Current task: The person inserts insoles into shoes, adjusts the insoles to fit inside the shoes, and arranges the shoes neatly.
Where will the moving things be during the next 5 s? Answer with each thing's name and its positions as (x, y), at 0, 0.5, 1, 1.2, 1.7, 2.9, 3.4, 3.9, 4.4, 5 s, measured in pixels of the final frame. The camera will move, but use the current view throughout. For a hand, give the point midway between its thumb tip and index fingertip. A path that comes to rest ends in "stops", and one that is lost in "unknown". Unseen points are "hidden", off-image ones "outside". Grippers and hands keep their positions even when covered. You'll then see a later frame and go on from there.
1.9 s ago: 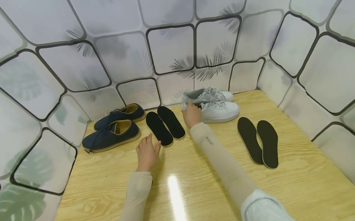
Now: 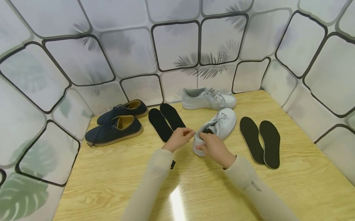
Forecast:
white sneaker: (216, 130) (217, 134) (219, 136) (224, 137) (240, 134) (228, 137) (216, 127) (205, 142) (202, 145) (202, 145)
white sneaker: (209, 99) (209, 99) (208, 100) (208, 100) (203, 102) (194, 101) stops
left hand: (194, 132) (204, 135) (193, 102) (193, 103) (191, 106) (216, 119) (180, 134) (154, 105) (169, 94) (193, 94)
right hand: (198, 144) (221, 134) (227, 138) (233, 137) (253, 135) (244, 130) (227, 124) (215, 137) unknown

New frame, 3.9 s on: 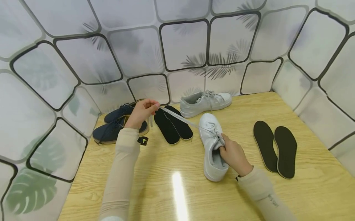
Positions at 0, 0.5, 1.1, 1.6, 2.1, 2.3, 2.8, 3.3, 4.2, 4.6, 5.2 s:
black insole with white underside: (179, 123) (179, 123) (179, 123) (179, 123) (179, 123) (179, 123) (179, 123) (179, 123) (180, 119) (174, 114) (172, 122)
left hand: (160, 105) (176, 94) (200, 94) (208, 133) (211, 135) (210, 132) (200, 140) (180, 127) (179, 127) (175, 127) (189, 128)

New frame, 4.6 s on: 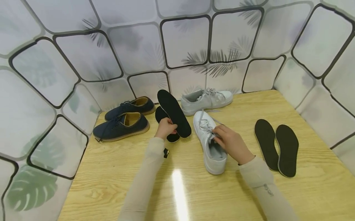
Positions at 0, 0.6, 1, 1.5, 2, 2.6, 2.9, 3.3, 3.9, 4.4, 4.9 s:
black insole with white underside: (175, 113) (178, 117) (191, 127) (220, 115) (262, 155) (242, 156) (226, 150) (218, 150) (224, 161) (223, 161) (220, 155)
left hand: (176, 125) (189, 126) (177, 116) (210, 124) (214, 136) stops
right hand: (213, 136) (203, 128) (216, 126) (224, 118) (240, 138) (229, 149) (219, 145) (216, 144) (212, 151) (216, 152) (216, 147)

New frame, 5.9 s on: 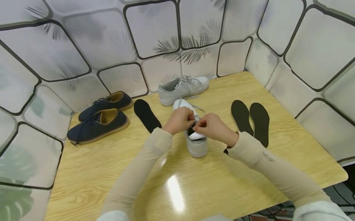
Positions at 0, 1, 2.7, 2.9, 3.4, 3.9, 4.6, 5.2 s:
white sneaker: (193, 130) (191, 130) (191, 129) (191, 129) (196, 126) (202, 124) (208, 120) (197, 124)
white sneaker: (183, 89) (183, 89) (183, 89) (183, 89) (183, 89) (181, 90) (178, 98) (172, 112)
black insole with white underside: (195, 133) (193, 131) (194, 134) (194, 134) (202, 132) (211, 128) (218, 123) (217, 123)
left hand: (192, 121) (193, 122) (184, 121) (185, 127) (196, 130) (174, 102) (173, 111) (181, 128)
right hand: (195, 132) (194, 139) (196, 130) (201, 123) (206, 124) (216, 120) (224, 117) (208, 114)

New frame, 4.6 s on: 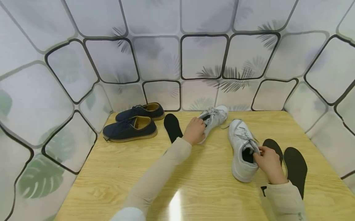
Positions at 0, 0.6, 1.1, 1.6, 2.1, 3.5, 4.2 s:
white sneaker: (243, 150) (242, 153) (255, 159) stops
white sneaker: (211, 120) (205, 132) (205, 143) (201, 143) (202, 143) (213, 148) (214, 147)
black insole with white underside: (173, 128) (173, 128) (175, 131) (175, 130) (178, 129) (216, 125) (238, 149)
left hand: (203, 131) (209, 150) (176, 138) (177, 136) (176, 137) (221, 147) (215, 140)
right hand: (256, 150) (242, 143) (205, 161) (204, 160) (206, 161) (213, 124) (232, 137)

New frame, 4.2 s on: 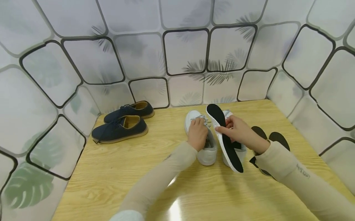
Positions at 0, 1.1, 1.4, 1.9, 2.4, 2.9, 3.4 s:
black insole with white underside: (225, 138) (212, 142) (206, 143) (208, 154) (207, 150) (200, 140) (200, 139)
left hand: (204, 133) (201, 124) stops
right hand: (219, 127) (207, 138) (204, 135) (199, 146) (202, 142) (201, 148) (202, 144)

